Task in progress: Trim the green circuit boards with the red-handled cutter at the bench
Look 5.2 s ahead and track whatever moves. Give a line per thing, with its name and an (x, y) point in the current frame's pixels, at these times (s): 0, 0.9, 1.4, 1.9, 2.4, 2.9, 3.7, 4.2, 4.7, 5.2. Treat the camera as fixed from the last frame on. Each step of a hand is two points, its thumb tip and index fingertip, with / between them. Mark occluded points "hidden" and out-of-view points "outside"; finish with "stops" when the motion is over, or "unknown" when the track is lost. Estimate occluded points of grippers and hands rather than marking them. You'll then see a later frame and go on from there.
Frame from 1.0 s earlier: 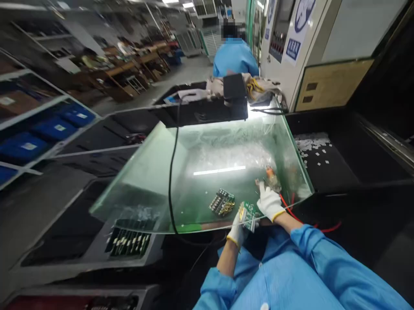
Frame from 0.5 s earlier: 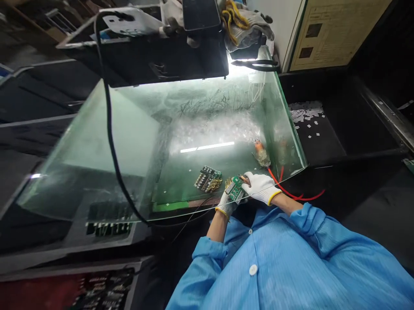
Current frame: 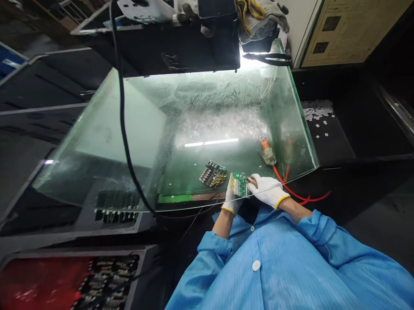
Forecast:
green circuit board with connectors: (241, 185) (242, 182) (241, 182) (240, 193) (208, 204) (179, 214) (218, 232) outside outside outside
green circuit board with black and gold connectors: (212, 174) (212, 174) (212, 174) (212, 174) (209, 173) (196, 190) (233, 210) (173, 274) (116, 283) (120, 283)
green circuit board with black and gold connectors: (219, 176) (219, 176) (219, 176) (219, 176) (213, 172) (198, 190) (237, 209) (187, 239) (118, 282) (120, 282)
cutter with red hose: (253, 182) (253, 184) (253, 188) (259, 163) (259, 163) hidden hidden hidden hidden hidden
right hand: (247, 184)/(252, 180) (246, 186)/(250, 183) (248, 191)/(251, 187) (247, 178)/(245, 169) (204, 170)/(205, 162) (186, 199)/(187, 185) (217, 217)/(224, 208) outside/(129, 296) outside/(80, 295) outside/(81, 302)

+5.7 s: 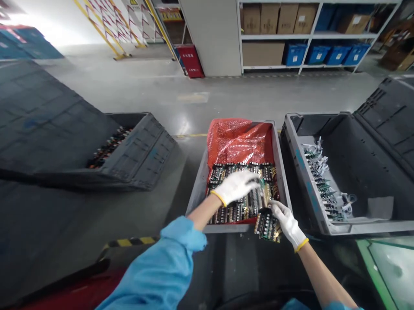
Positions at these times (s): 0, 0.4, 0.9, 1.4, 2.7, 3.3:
green circuit board with connectors: (261, 194) (224, 151) (224, 157) (224, 157) (224, 157) hidden
green circuit board with black and gold connectors: (268, 225) (267, 223) (266, 219) (235, 153) hidden (230, 158)
green circuit board with black and gold connectors: (272, 228) (269, 228) (269, 225) (269, 222) (243, 157) (242, 157)
left hand: (255, 183)/(257, 179) (223, 148)/(223, 147) (258, 185)/(259, 173) (234, 148)/(235, 146) (242, 152)/(245, 147) (231, 156)/(232, 152)
right hand: (273, 205)/(267, 204) (272, 208)/(269, 204) (277, 203)/(271, 201) (280, 202)/(272, 199) (279, 204)/(277, 195) (277, 205)/(275, 196)

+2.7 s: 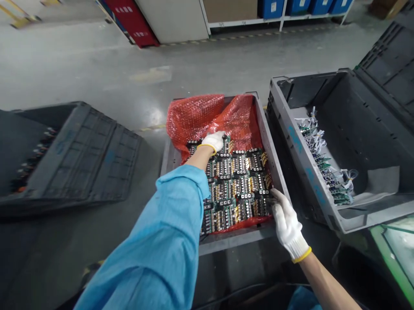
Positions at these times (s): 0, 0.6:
left hand: (221, 138)/(224, 131) (208, 146)/(209, 140)

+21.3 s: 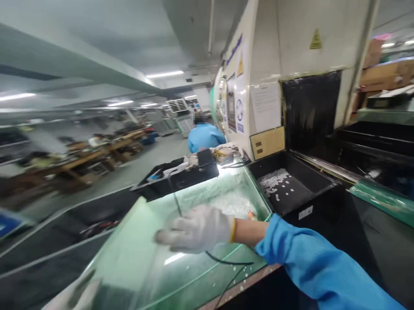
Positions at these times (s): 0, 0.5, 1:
right hand: (164, 255)/(157, 241) (193, 211)/(200, 210) (190, 198)/(197, 200)

